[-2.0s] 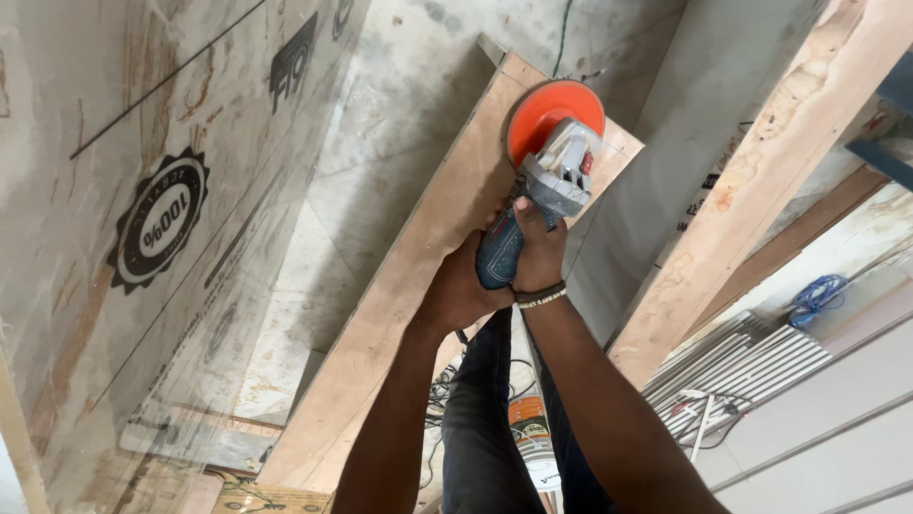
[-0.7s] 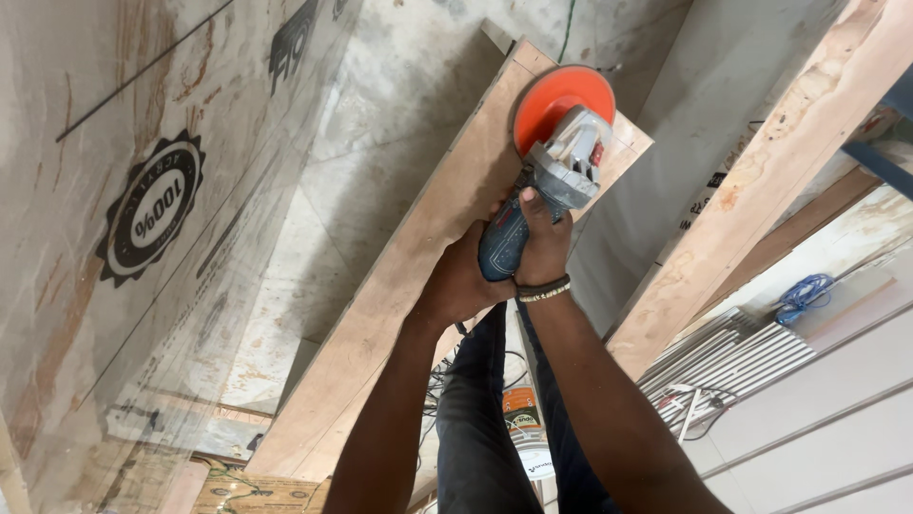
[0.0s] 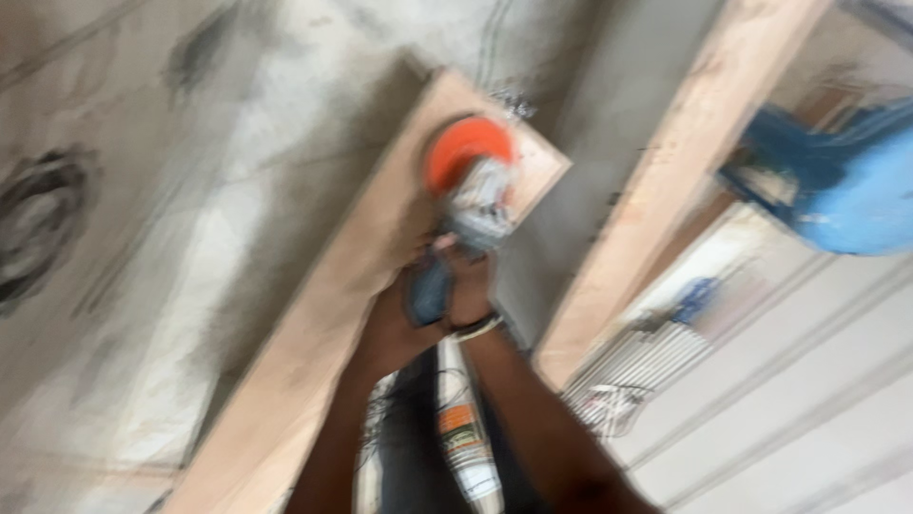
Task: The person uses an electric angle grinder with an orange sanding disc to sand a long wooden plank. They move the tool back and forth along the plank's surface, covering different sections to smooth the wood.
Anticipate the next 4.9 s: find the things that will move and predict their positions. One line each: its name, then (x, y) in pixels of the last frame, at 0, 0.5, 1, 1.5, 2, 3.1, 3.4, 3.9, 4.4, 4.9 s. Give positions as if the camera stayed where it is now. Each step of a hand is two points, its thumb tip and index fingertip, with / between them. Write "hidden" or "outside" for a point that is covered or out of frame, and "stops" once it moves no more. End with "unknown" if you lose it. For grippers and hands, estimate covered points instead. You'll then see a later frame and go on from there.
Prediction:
angle grinder with orange sanding disc: (471, 214) (477, 224) (470, 184) (436, 169) (425, 169) (427, 202) (421, 205) (442, 192) (430, 120) (443, 159)
left hand: (452, 326)/(426, 260) (448, 332)/(429, 282) (451, 301)/(424, 259) (441, 289)/(409, 250) (439, 290)/(414, 253) (434, 316)/(410, 271) (439, 318)/(417, 283) (458, 307)/(437, 259) (450, 253)/(423, 212) (454, 280)/(430, 238)
right hand: (440, 239)/(440, 238) (450, 243)/(450, 230) (447, 205)/(440, 204) (407, 189)/(405, 195) (394, 197)/(398, 200) (407, 232)/(401, 227) (398, 241)/(398, 230) (417, 223)/(417, 221) (400, 153)/(403, 159) (413, 188)/(417, 191)

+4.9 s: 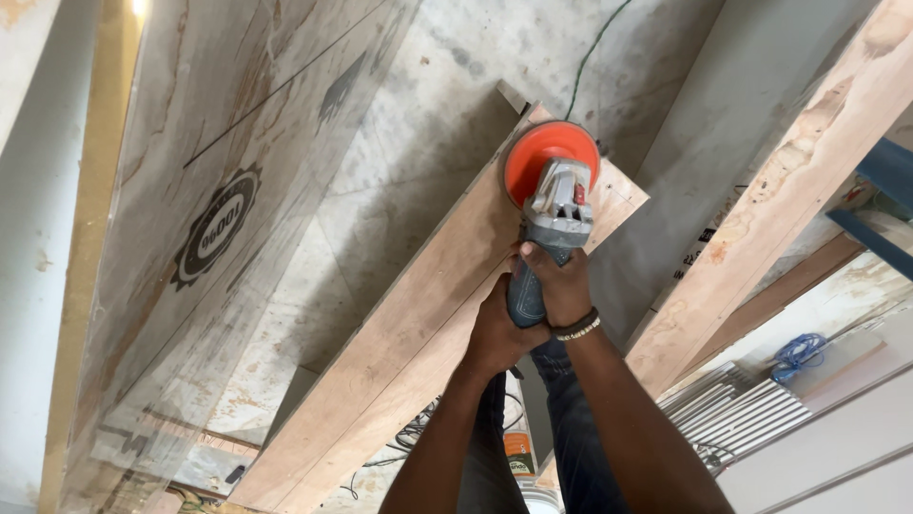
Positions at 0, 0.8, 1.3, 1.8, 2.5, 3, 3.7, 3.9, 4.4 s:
angle grinder with orange sanding disc: (552, 218) (562, 238) (579, 233) (597, 274) (582, 259) (579, 232) (511, 191) (501, 200) (518, 223)
left hand: (549, 330)/(528, 286) (551, 343)/(531, 301) (569, 334)/(546, 293) (561, 367)/(547, 311) (557, 355)/(540, 309) (548, 332)/(529, 288) (528, 296)/(499, 262) (524, 299)/(499, 264) (534, 320)/(509, 280)
right hand: (523, 244)/(524, 244) (536, 259)/(537, 253) (553, 257)/(554, 249) (571, 292)/(568, 282) (553, 278)/(552, 269) (557, 255)/(553, 244) (486, 221)/(487, 224) (477, 231)/(480, 231) (496, 256)/(497, 250)

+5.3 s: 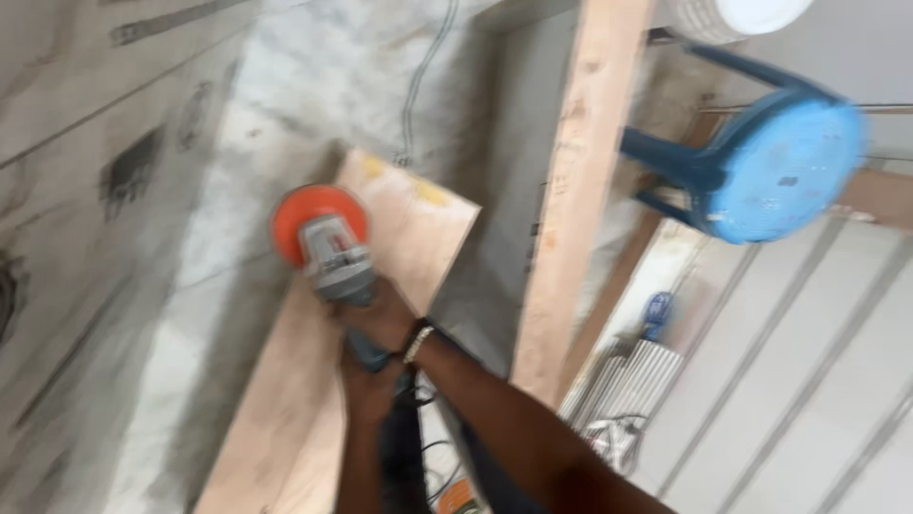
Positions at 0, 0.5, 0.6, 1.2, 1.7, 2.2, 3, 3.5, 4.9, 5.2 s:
angle grinder with orange sanding disc: (340, 270) (381, 256) (399, 238) (337, 168) (310, 211) (306, 221) (305, 269) (352, 282) (296, 254) (285, 270)
left hand: (401, 354)/(376, 322) (411, 349)/(387, 318) (414, 339)/(386, 307) (377, 273)/(351, 247) (362, 300)/(340, 274) (363, 308)/(338, 279) (361, 345)/(339, 316) (395, 371)/(373, 342) (358, 335)/(339, 305) (349, 347)/(332, 319)
right hand: (335, 314)/(331, 292) (363, 290)/(369, 274) (379, 268)/(382, 253) (312, 200)/(321, 205) (289, 246)/(297, 244) (287, 260)/(294, 256) (291, 306)/(298, 300) (327, 321)/(331, 302) (277, 297)/(285, 291) (266, 314)/(275, 303)

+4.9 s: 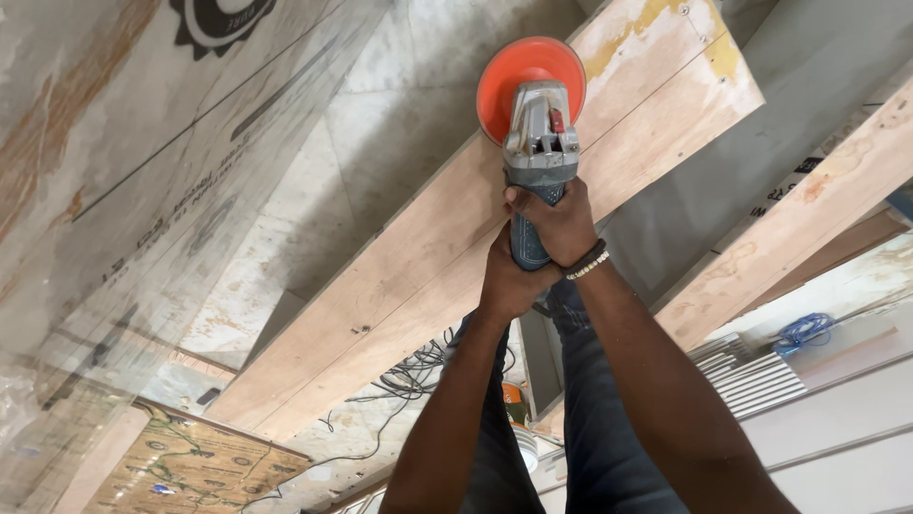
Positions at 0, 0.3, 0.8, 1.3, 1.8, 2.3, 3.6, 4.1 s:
angle grinder with orange sanding disc: (538, 150) (516, 162) (506, 176) (493, 189) (522, 225) (687, 92) (503, 200) (527, 249)
left hand: (564, 263)/(546, 221) (546, 270)/(530, 233) (537, 280)/(524, 243) (530, 291)/(515, 252) (551, 322)/(534, 280) (657, 239)/(629, 185) (531, 298)/(521, 264) (541, 342)/(518, 292)
right hand: (509, 193)/(513, 187) (488, 205)/(494, 196) (481, 218)/(486, 213) (470, 233)/(475, 221) (500, 268)/(503, 248) (646, 131)/(641, 126) (479, 238)/(484, 231) (497, 282)/(504, 264)

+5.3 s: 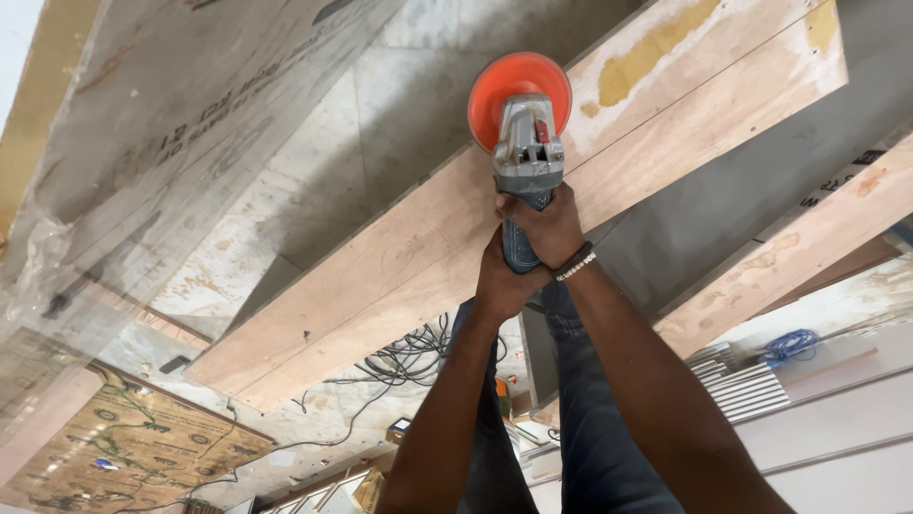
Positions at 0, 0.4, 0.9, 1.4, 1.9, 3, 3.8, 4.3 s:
angle grinder with orange sanding disc: (526, 160) (479, 187) (461, 227) (598, 157) (557, 102) (480, 176) (567, 144) (501, 147)
left hand: (552, 267)/(537, 223) (513, 291)/(504, 255) (508, 320)/(495, 286) (598, 275)/(568, 237) (575, 226)/(550, 186) (517, 275)/(504, 241) (564, 265)/(542, 220) (529, 259)/(508, 222)
right hand: (500, 200)/(503, 191) (464, 226)/(465, 203) (455, 278)/(456, 250) (571, 195)/(570, 187) (527, 138)/(529, 131) (457, 217)/(464, 210) (536, 179)/(539, 170) (472, 188)/(476, 183)

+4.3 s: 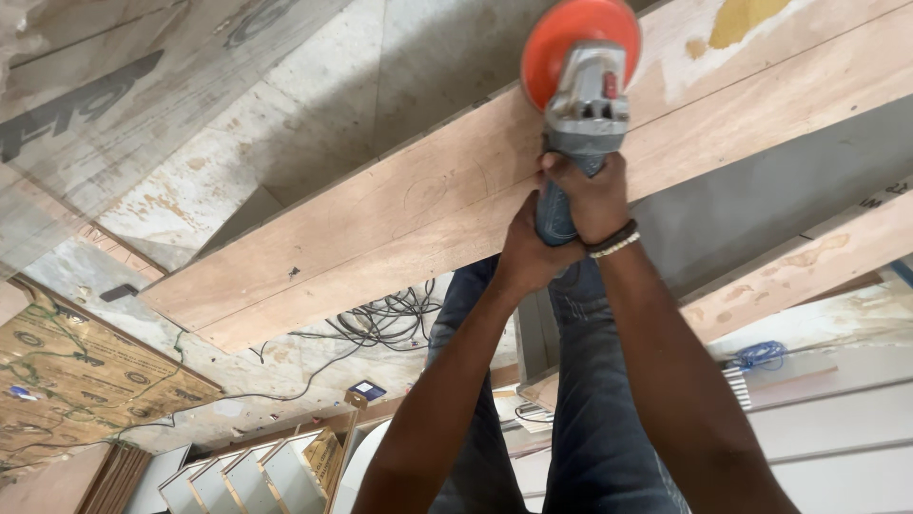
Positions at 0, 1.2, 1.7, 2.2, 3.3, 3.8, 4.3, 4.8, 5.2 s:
angle grinder with orange sanding disc: (582, 114) (462, 190) (572, 209) (581, 123) (468, 136) (439, 158) (472, 214) (562, 120) (479, 142)
left hand: (588, 246)/(563, 201) (510, 293)/(497, 249) (582, 318)/(559, 261) (576, 257)/(554, 210) (511, 247)/(495, 205) (489, 261)/(479, 225) (512, 302)/(490, 256) (560, 253)/(538, 208) (506, 262)/(487, 222)
right hand: (545, 157)/(547, 152) (459, 249)/(468, 210) (546, 245)/(554, 221) (546, 162)/(548, 162) (441, 188)/(451, 180) (415, 212)/(425, 203) (447, 258)/(454, 239) (529, 165)/(536, 155) (451, 189)/(460, 186)

